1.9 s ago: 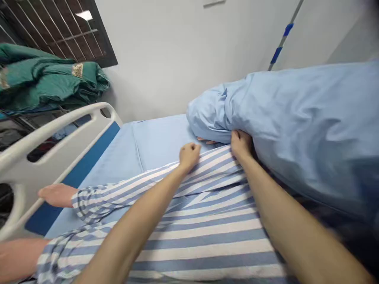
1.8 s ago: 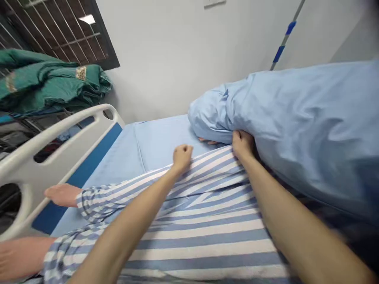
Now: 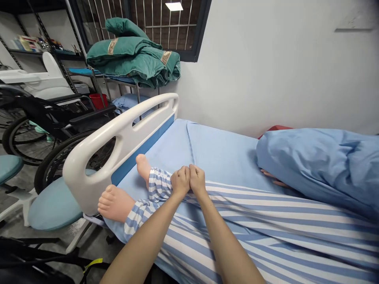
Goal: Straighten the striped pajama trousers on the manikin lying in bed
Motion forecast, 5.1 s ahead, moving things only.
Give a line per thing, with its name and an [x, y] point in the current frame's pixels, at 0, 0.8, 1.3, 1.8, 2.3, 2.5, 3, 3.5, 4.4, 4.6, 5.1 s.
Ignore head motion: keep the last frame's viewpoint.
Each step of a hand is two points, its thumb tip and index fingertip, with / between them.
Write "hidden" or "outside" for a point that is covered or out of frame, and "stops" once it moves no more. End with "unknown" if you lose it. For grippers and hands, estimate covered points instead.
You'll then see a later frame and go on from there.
blue and white striped pajama trousers: [249, 233] [252, 237] [254, 233] [248, 234] [250, 233] [250, 234] [252, 235] [256, 238] [250, 243] [250, 242] [252, 237]
left hand: [186, 168]/[188, 174] [190, 166]/[192, 171] [187, 167]/[188, 173] [190, 164]/[192, 172] [197, 165]/[199, 173] [197, 165]/[200, 173] [198, 166]/[200, 175] [205, 165]/[204, 175] [211, 168]/[212, 175] [212, 170]/[212, 176] [214, 170]/[212, 176]
right hand: [190, 164]/[192, 175] [193, 164]/[194, 173] [192, 161]/[197, 172] [196, 164]/[195, 174] [204, 163]/[204, 173] [202, 163]/[202, 172] [205, 163]/[207, 175] [209, 165]/[208, 175] [221, 163]/[221, 175] [226, 164]/[227, 176] [226, 168]/[225, 179]

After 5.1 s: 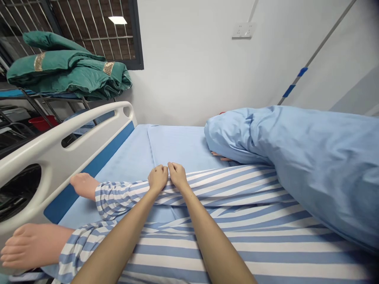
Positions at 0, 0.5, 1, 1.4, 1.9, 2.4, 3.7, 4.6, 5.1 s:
blue and white striped pajama trousers: [198, 217] [207, 218] [194, 219] [192, 218] [199, 222] [200, 222] [208, 228] [219, 214] [231, 214]
left hand: [164, 167]/[165, 173] [173, 162]/[175, 168] [173, 164]/[174, 168] [175, 165]/[176, 170] [180, 159]/[181, 167] [189, 163]/[192, 169] [209, 160]/[212, 167] [220, 153]/[218, 161] unknown
right hand: [169, 162]/[171, 173] [176, 160]/[177, 169] [177, 158]/[178, 167] [184, 161]/[187, 171] [189, 158]/[191, 169] [193, 156]/[196, 165] [215, 155]/[216, 164] [230, 152]/[229, 162] [234, 152]/[226, 159]

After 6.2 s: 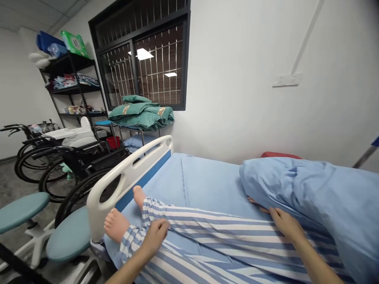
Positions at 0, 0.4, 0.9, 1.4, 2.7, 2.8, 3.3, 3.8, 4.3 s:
blue and white striped pajama trousers: [213, 245] [204, 250] [213, 279] outside [227, 283] [225, 281] [218, 275] [219, 282] [218, 276]
left hand: [172, 217]/[168, 230] [157, 235]/[156, 246] [152, 233]/[154, 237] unknown
right hand: [267, 207]/[267, 214] [249, 225]/[254, 236] [157, 221]/[160, 237] [154, 230]/[152, 243] [172, 241]/[169, 256] [172, 240]/[169, 255] [178, 238]/[174, 251] [182, 233]/[182, 251] [193, 249]/[191, 267]

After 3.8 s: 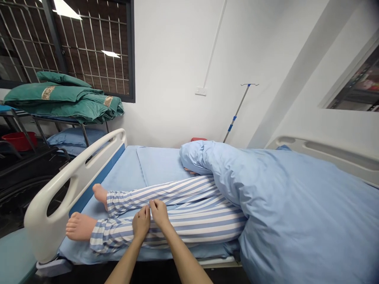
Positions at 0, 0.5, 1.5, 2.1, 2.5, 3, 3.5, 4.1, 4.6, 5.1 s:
left hand: [147, 208]/[148, 210] [150, 211]/[150, 211] [159, 210]/[160, 208] unknown
right hand: [152, 200]/[153, 210] [159, 206]/[159, 217] [165, 202]/[163, 212] [169, 205]/[166, 214] [172, 203]/[169, 213] [176, 202]/[171, 211] [180, 200]/[177, 210] [185, 200]/[182, 211] [187, 199]/[184, 208] [197, 202]/[193, 211]

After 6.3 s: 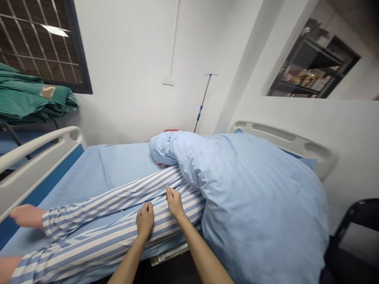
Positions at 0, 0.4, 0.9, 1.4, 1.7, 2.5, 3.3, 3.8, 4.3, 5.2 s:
blue and white striped pajama trousers: [130, 217] [131, 215] [135, 212] [133, 214] [134, 212] [137, 210] [139, 212] [142, 212] [135, 217] [123, 220]
left hand: [151, 204]/[153, 212] [154, 203]/[154, 213] [168, 197]/[169, 205] [169, 200]/[171, 207] [172, 201]/[172, 208] [179, 194]/[180, 200] [178, 196]/[181, 200] [107, 218]/[111, 225] [71, 233]/[74, 238] unknown
right hand: [169, 189]/[167, 200] [172, 194]/[172, 205] [174, 193]/[172, 203] [172, 187]/[173, 197] [179, 189]/[178, 198] [183, 188]/[183, 197] [189, 187]/[191, 195] [188, 188]/[190, 196] [183, 191]/[186, 197] [65, 231]/[65, 243]

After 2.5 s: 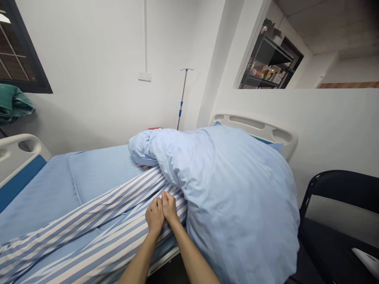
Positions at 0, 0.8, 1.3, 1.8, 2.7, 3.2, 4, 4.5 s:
blue and white striped pajama trousers: [107, 230] [112, 230] [115, 230] [106, 238] [85, 250] [94, 243] [102, 236] [108, 232]
left hand: [158, 199]/[161, 205] [158, 202]/[162, 205] [65, 250]/[71, 258] outside unknown
right hand: [162, 193]/[163, 202] [169, 190]/[172, 198] [168, 191]/[171, 199] [163, 195]/[167, 201] outside [1, 279]/outside outside [5, 277]/outside

